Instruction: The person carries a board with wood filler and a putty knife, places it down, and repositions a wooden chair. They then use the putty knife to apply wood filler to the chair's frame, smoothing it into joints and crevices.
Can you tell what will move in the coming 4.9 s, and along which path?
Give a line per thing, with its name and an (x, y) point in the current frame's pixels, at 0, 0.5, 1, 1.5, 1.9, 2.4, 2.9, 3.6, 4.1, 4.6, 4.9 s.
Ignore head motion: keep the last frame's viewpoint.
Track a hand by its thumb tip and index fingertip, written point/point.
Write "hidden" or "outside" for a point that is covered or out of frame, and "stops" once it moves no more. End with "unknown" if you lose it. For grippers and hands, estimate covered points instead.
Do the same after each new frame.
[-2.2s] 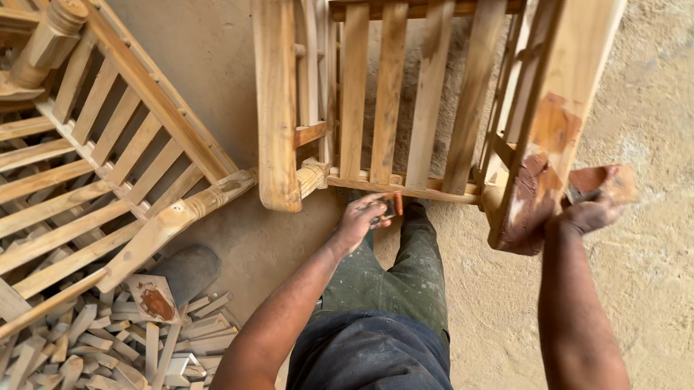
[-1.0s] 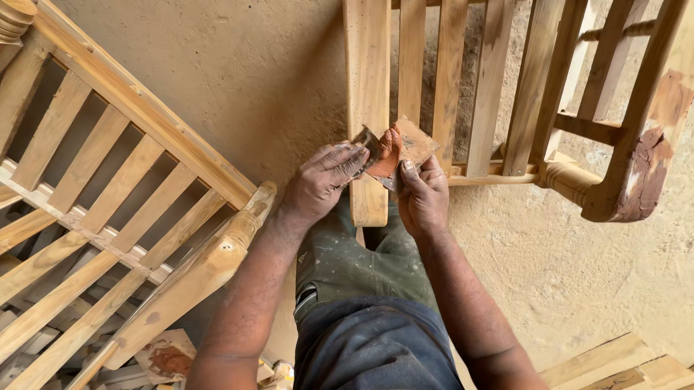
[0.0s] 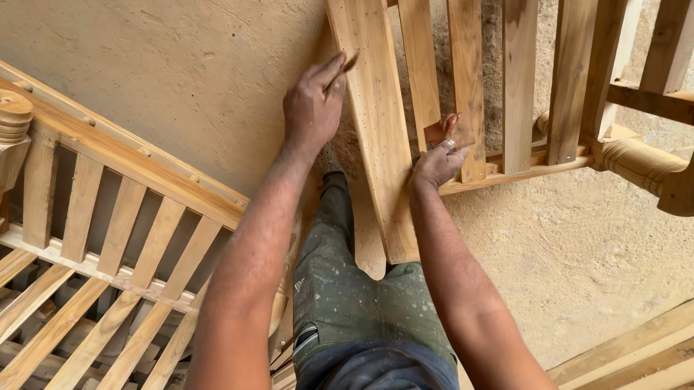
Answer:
small dark putty scraper blade: (348, 63) (371, 55) (361, 34) (381, 104) (379, 197) (379, 206) (385, 164) (393, 278) (377, 163) (364, 173) (361, 109)
small flat board with reddish wood filler: (449, 132) (440, 122) (439, 122) (437, 121) (437, 121) (438, 121) (437, 119) (500, 191) (475, 183) (440, 86) (446, 72)
left hand: (344, 77)/(343, 51) (360, 73)/(368, 33) (358, 50)/(362, 43) (377, 117)/(375, 88) (382, 202)/(383, 183) (382, 222)/(386, 208) (385, 174)/(383, 151) (387, 287)/(394, 267) (376, 163)/(379, 141) (372, 170)/(375, 156) (367, 114)/(377, 98)
right hand: (459, 128)/(482, 133) (447, 124)/(466, 120) (447, 122)/(465, 121) (445, 121)/(464, 124) (446, 120)/(464, 121) (448, 117)/(467, 117) (447, 122)/(463, 117) (512, 192)/(518, 183) (485, 183)/(487, 172) (449, 86)/(467, 74) (449, 76)/(464, 66)

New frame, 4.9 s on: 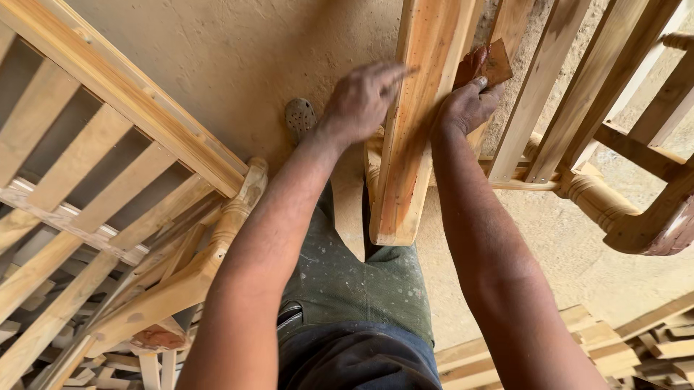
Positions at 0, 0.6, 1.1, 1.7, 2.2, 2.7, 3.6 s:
small dark putty scraper blade: (399, 76) (385, 64) (412, 51) (421, 22) (411, 156) outside outside
small flat board with reddish wood filler: (485, 66) (496, 69) (520, 70) (534, 65) (549, 70) (543, 67) (540, 70)
left hand: (404, 84)/(420, 70) (391, 62)/(402, 39) (411, 62)/(422, 37) (425, 27)/(442, 6) (405, 163)/(419, 154) outside outside
right hand: (489, 71)/(502, 66) (497, 76)/(515, 73) (512, 84)/(528, 72) (518, 79)/(531, 68) (532, 85)/(543, 70) (527, 83)/(538, 69) (525, 81)/(540, 73)

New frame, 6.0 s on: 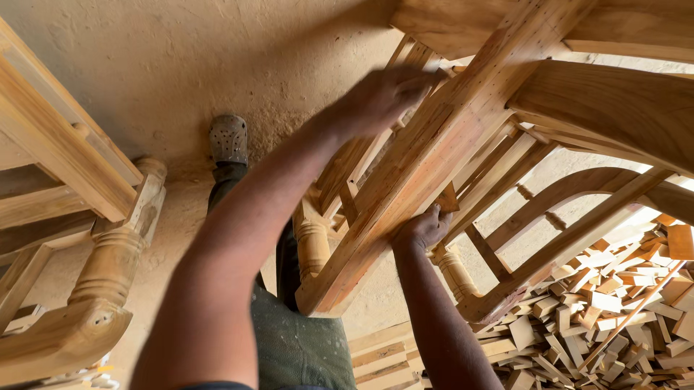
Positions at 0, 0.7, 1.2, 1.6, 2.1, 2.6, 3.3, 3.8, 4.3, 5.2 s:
small dark putty scraper blade: (432, 79) (477, 6) (449, 74) (490, 34) (502, 37) (439, 118) (366, 211) (393, 238) (469, 96) (460, 103)
small flat board with reddish wood filler: (447, 199) (439, 197) (438, 196) (436, 195) (422, 193) (419, 192) (418, 214) (422, 219) (415, 190) (409, 187)
left hand: (437, 91)/(458, 75) (479, 24)/outside (468, 76)/(479, 68) (498, 38)/(506, 35) (468, 77)/(494, 56) (495, 74)/(493, 57) (369, 218)/(379, 199) (385, 236)/(403, 232) (475, 87)/(510, 70) (452, 103)/(455, 96)
right hand: (437, 206)/(447, 196) (432, 205)/(440, 200) (431, 204)/(438, 196) (428, 205)/(437, 195) (420, 204)/(427, 200) (417, 200)/(422, 188) (418, 226)/(421, 218) (420, 239)/(427, 224) (421, 199)/(428, 203) (413, 197)/(412, 191)

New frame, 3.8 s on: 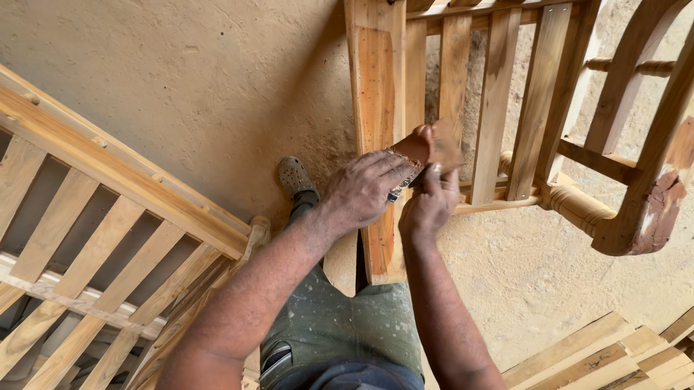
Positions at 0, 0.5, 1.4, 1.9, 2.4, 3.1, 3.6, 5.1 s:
small dark putty scraper blade: (402, 175) (375, 7) (385, 19) (379, 152) (364, 108) (334, 20) (343, 7) (375, 196)
small flat board with reddish wood filler: (432, 146) (431, 128) (425, 129) (425, 129) (430, 130) (434, 128) (434, 128) (424, 125)
left hand: (392, 176)/(410, 165) outside (376, 25)/(376, 18) (366, 159)/(371, 133) unknown
right hand: (438, 165)/(443, 149) (439, 132)/(458, 134) (431, 135)/(435, 132) (432, 133)/(436, 130) (436, 136)/(451, 139) (441, 134)/(444, 127) (439, 136)/(447, 128) (431, 130)/(431, 124)

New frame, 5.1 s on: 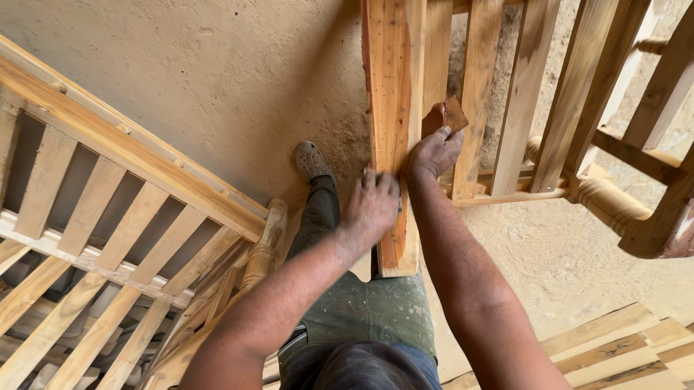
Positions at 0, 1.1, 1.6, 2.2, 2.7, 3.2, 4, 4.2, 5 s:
small dark putty scraper blade: (390, 191) (384, 274) (388, 262) (395, 163) (381, 183) (371, 165) (353, 134) (356, 52) (386, 226)
small flat board with reddish wood filler: (445, 117) (448, 223) (447, 219) (426, 217) (441, 103) (462, 99) (476, 99) (483, 96) (508, 67)
left hand: (383, 204)/(384, 180) (377, 275)/(385, 258) (382, 270)/(385, 246) (385, 172)/(389, 150) (377, 181)/(384, 173) unknown
right hand: (452, 123)/(452, 116) (455, 227)/(457, 217) (456, 219)/(455, 210) (435, 215)/(433, 209) (449, 112)/(453, 105) (466, 107)/(471, 97) (475, 108)/(480, 98) (479, 106)/(484, 95) (496, 77)/(499, 64)

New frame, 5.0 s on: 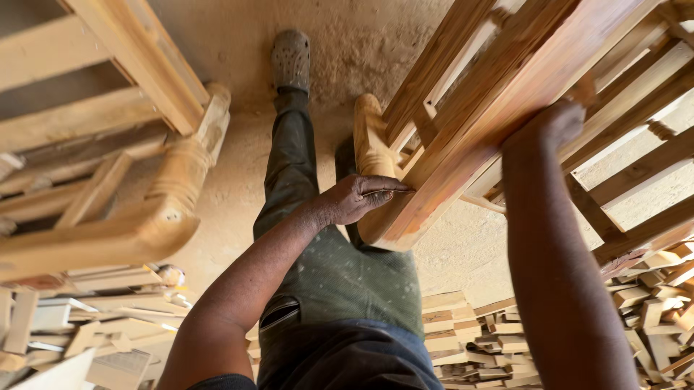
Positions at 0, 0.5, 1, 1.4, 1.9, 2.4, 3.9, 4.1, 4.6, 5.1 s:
small dark putty scraper blade: (388, 192) (354, 211) (354, 233) (377, 211) (375, 223) (375, 211) (364, 227) (346, 221) (358, 226) (392, 211)
small flat board with reddish wood filler: (583, 89) (623, 61) hidden hidden hidden hidden hidden hidden hidden hidden
left hand: (393, 197)/(408, 189) (362, 218)/(374, 206) (362, 235)/(373, 224) (379, 216)/(392, 210) (375, 230)/(382, 217) (375, 216)/(386, 207) (367, 232)/(377, 216) (348, 228)/(360, 218) (359, 232)/(370, 227) (390, 221)/(404, 207)
right hand: (570, 92)/(572, 79) (603, 56)/(603, 40) (609, 43)/(608, 26) (627, 71)/(623, 55) (626, 72)/(623, 56) (630, 82)/(625, 65) (618, 62)/(610, 47) (617, 59)/(609, 45) (621, 77)/(611, 62) (612, 73)/(602, 59)

